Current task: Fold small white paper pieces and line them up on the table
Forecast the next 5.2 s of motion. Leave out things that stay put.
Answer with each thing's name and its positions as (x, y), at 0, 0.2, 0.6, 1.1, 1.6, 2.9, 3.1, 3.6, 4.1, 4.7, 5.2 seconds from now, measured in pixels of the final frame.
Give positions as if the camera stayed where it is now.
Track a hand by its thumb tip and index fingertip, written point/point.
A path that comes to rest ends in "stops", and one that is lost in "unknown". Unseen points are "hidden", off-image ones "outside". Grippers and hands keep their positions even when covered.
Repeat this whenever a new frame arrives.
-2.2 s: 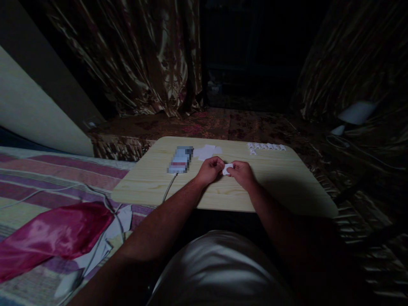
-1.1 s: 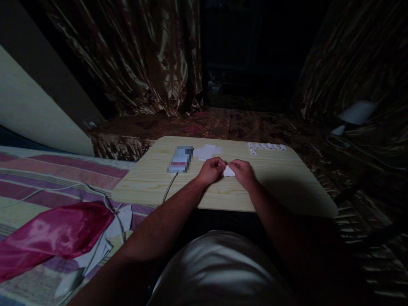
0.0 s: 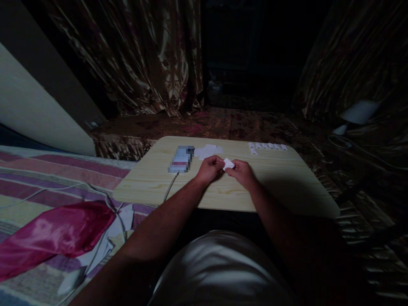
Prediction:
right hand: (226, 169)/(228, 170) (229, 165)/(231, 168) (231, 162)/(233, 163) (229, 166)/(231, 165) (229, 165)/(230, 165) stops

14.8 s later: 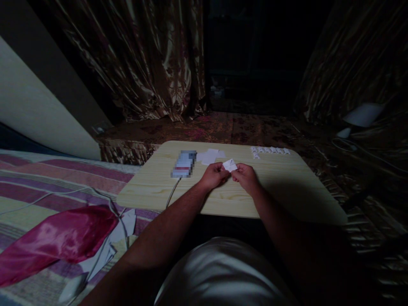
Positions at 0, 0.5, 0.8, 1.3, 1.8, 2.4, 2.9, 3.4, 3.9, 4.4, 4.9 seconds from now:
small folded white paper: (230, 166) (230, 164) (230, 166) (231, 166) (230, 167) (229, 169) (229, 169) (225, 168) (226, 172) stops
left hand: (231, 173)/(225, 173) (231, 172)/(226, 173) (231, 174)/(226, 175) (232, 173)/(228, 175) (229, 168)/(226, 169) (228, 167)/(226, 166) (229, 168)/(228, 162) (228, 168)/(223, 165) (227, 172)/(229, 165) (229, 171)/(227, 168) (229, 171)/(227, 168)

